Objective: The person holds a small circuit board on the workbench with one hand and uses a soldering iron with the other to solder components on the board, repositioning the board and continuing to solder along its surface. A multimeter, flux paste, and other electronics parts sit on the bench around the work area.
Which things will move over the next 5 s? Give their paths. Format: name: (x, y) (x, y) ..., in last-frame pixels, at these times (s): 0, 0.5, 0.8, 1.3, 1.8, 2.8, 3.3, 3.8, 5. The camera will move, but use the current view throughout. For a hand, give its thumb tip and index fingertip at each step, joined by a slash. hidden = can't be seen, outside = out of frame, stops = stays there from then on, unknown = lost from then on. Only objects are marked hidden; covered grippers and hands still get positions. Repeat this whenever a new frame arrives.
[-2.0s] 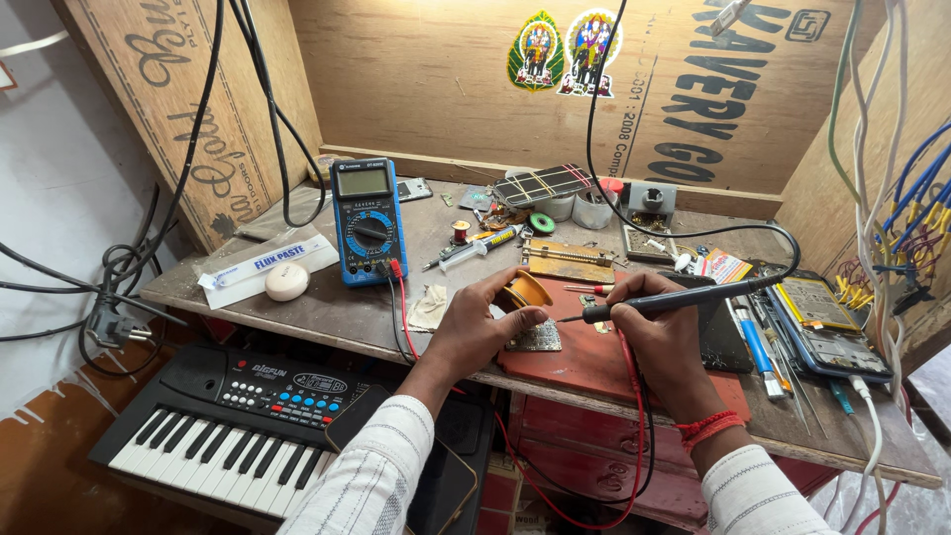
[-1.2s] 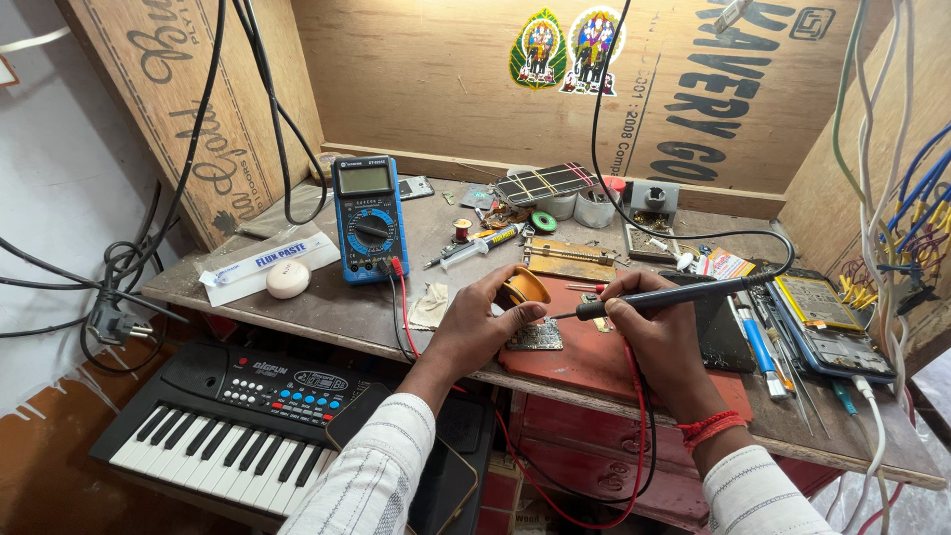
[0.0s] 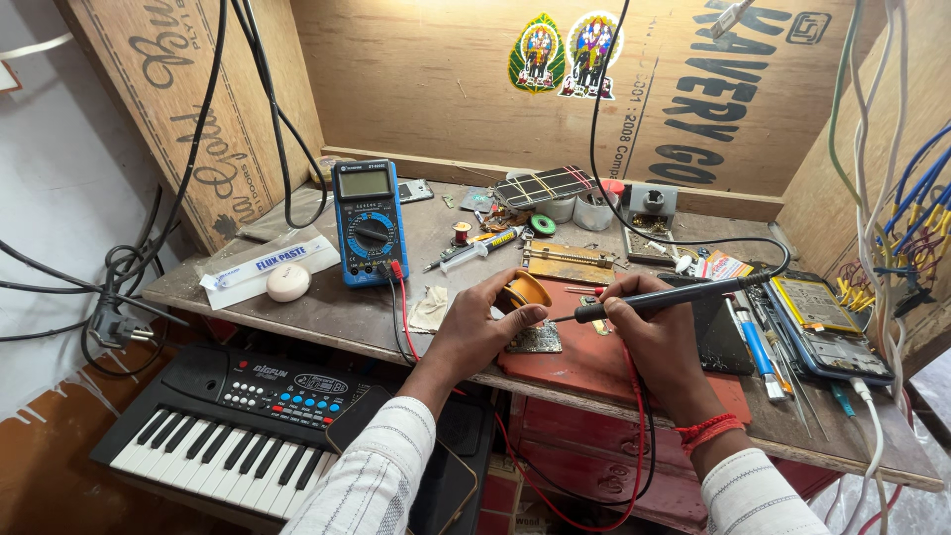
orange wire spool: (523, 293) (524, 293) (524, 294) (526, 298) (534, 306) stops
left hand: (548, 314)/(526, 274) (550, 316)/(526, 271) (552, 321)/(530, 271) (548, 321)/(534, 284) (555, 332)/(540, 294) (556, 333)/(537, 291) (555, 334)/(538, 291) (556, 335)/(540, 291) (559, 335)/(545, 298)
right hand: (607, 303)/(606, 302) (608, 304)/(606, 303) (611, 302)/(607, 303) (621, 303)/(618, 305) stops

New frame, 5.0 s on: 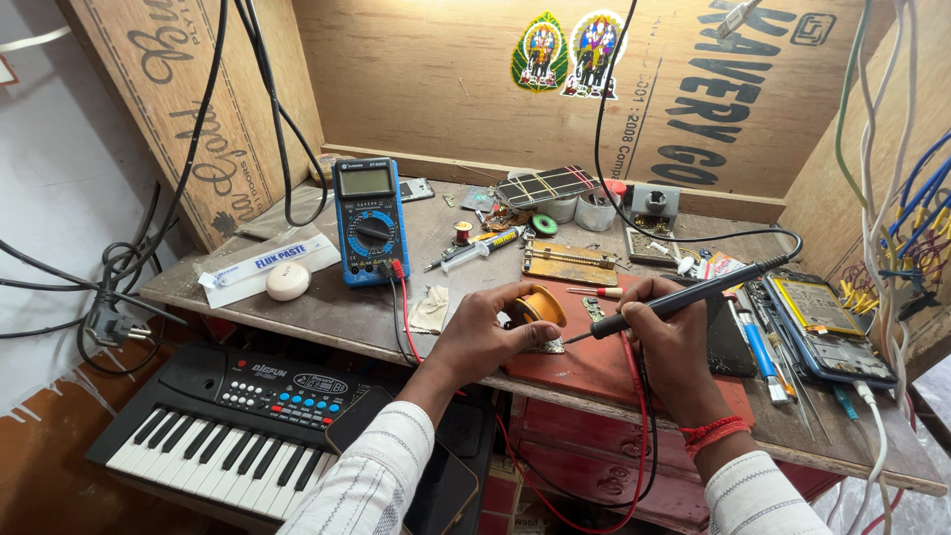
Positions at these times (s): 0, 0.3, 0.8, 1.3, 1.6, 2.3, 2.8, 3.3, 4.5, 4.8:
left hand: (560, 336)/(546, 298) (559, 334)/(543, 294) (554, 330)/(538, 291) (556, 331)/(536, 293) (555, 330)/(536, 290) (556, 328)/(536, 289) (555, 329)/(536, 290) (555, 328)/(538, 292) (554, 326)/(535, 289) (549, 320)/(533, 287)

